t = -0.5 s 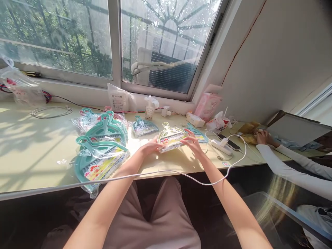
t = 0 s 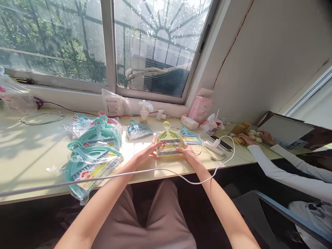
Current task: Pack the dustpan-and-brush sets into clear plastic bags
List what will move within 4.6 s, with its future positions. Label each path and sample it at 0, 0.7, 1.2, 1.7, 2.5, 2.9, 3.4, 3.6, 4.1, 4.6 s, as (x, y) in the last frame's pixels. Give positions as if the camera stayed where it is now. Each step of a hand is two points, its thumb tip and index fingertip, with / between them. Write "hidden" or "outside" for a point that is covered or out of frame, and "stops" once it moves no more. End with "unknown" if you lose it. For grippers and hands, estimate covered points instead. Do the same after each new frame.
lime green dustpan set in bag: (169, 141) (192, 136) (220, 134) (214, 135) (190, 137) (193, 135) (193, 137) (195, 141) (190, 140) (187, 138)
right hand: (174, 148)/(175, 143) (199, 143)/(203, 142) (225, 142)/(228, 143) (219, 143)/(221, 144) (195, 141)/(199, 141) (199, 138)/(203, 140) (202, 143)/(205, 143) (202, 145)/(206, 144) (199, 142)/(200, 140) (188, 142)/(183, 138)

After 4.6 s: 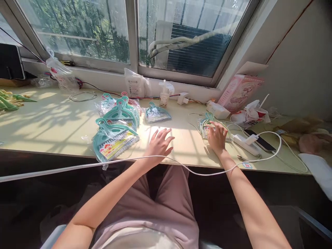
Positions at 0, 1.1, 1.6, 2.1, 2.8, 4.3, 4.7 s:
small teal dustpan: (157, 113) (160, 120) (161, 113) (163, 105) (165, 109) (180, 109) (171, 111)
small teal brush: (157, 114) (160, 121) (161, 113) (163, 106) (165, 111) (180, 110) (171, 112)
yellow printed label card: (158, 118) (154, 126) (160, 120) (165, 113) (168, 121) (181, 117) (174, 119)
clear plastic bag: (158, 115) (159, 122) (162, 113) (165, 107) (166, 114) (116, 103) (116, 103)
left hand: (170, 146)/(174, 139) (152, 105)/(155, 108) unknown
right hand: (210, 131)/(204, 126) (155, 127)/(157, 126) (168, 116)/(165, 117) (156, 126)/(157, 122) (171, 114)/(175, 114) (187, 117)/(190, 118) (179, 115)/(182, 116)

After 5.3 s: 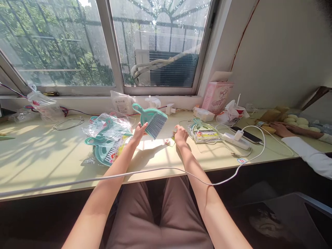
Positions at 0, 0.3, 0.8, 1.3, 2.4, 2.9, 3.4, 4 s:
small teal dustpan: (152, 120) (155, 122) (160, 121) (164, 126) (151, 125) (155, 135) (158, 135) (162, 135)
small teal brush: (155, 122) (156, 125) (163, 120) (167, 123) (165, 125) (173, 138) (171, 140) (163, 135)
left hand: (149, 121)/(146, 123) (152, 122)/(150, 124) (163, 132)/(159, 125) (165, 138)/(163, 128) (144, 121)/(146, 122) (145, 130)/(147, 132) unknown
right hand: (174, 132)/(174, 130) (174, 125)/(178, 121) (161, 125)/(164, 122) (160, 128)/(165, 122) (163, 121)/(168, 125) (174, 132)/(176, 135) (175, 132)/(174, 133) (169, 126)/(169, 127)

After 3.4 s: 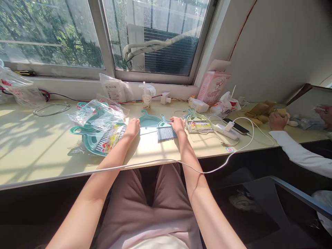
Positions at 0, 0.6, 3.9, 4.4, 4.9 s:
small teal dustpan: (152, 124) (156, 124) (149, 115) (151, 116) (148, 115)
small teal brush: (165, 129) (157, 124) (151, 117) stops
yellow printed label card: hidden hidden (173, 118) (161, 119) (162, 115)
right hand: (169, 122)/(168, 122) (163, 115)/(163, 116) (170, 114)/(172, 114) (162, 113)/(161, 115) (159, 114)/(164, 116)

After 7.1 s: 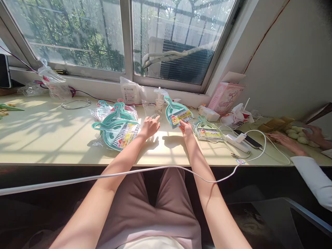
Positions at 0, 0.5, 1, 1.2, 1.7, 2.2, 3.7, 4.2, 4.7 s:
small teal dustpan: (177, 113) (174, 119) (170, 127) (171, 124) (168, 117) (173, 110) (152, 127) (170, 113) (171, 116)
small teal brush: (178, 113) (175, 119) (170, 127) (171, 124) (169, 117) (174, 110) (152, 127) (170, 114) (171, 117)
yellow printed label card: (181, 118) (179, 121) (177, 127) (176, 125) (174, 120) (178, 116) (159, 133) (171, 120) (173, 124)
clear plastic bag: (152, 111) (153, 122) (148, 118) (149, 115) (152, 100) (169, 96) (147, 122) (169, 111) (171, 113)
left hand: (157, 123)/(159, 117) (150, 120)/(152, 120) (146, 123)/(150, 125) (148, 118)/(150, 120) (151, 115)/(155, 114) (158, 116)/(155, 109) unknown
right hand: (178, 120)/(182, 119) (177, 123)/(180, 121) (178, 129)/(181, 125) (176, 128)/(178, 124) (172, 122)/(175, 120) (176, 119)/(178, 117) (162, 132)/(159, 125) (171, 121)/(174, 119) (180, 119)/(174, 118)

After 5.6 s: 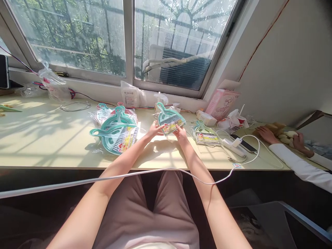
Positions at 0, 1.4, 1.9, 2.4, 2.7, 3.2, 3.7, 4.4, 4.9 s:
small teal dustpan: (170, 119) (165, 125) (170, 124) (171, 123) (170, 120) (166, 121) (175, 119) (182, 126) (182, 126)
small teal brush: (170, 120) (166, 125) (170, 125) (172, 123) (170, 120) (167, 121) (175, 119) (182, 127) (182, 127)
yellow printed label card: (173, 126) (167, 130) (171, 131) (172, 129) (170, 126) (167, 126) (175, 124) (181, 129) (181, 129)
clear plastic bag: (169, 118) (165, 126) (169, 126) (171, 125) (170, 120) (166, 122) (175, 121) (182, 127) (182, 127)
large teal dustpan set in bag: (118, 138) (118, 138) (118, 138) (118, 138) (118, 138) (118, 138) (118, 138) (119, 141) (129, 139)
right hand: (174, 123)/(177, 123) (176, 123)/(179, 124) (176, 126)/(177, 125) (180, 126)/(180, 125) (179, 121)/(180, 122) (177, 122)/(177, 122) (177, 125)/(178, 126) (139, 124)/(142, 122) (141, 130)/(149, 127)

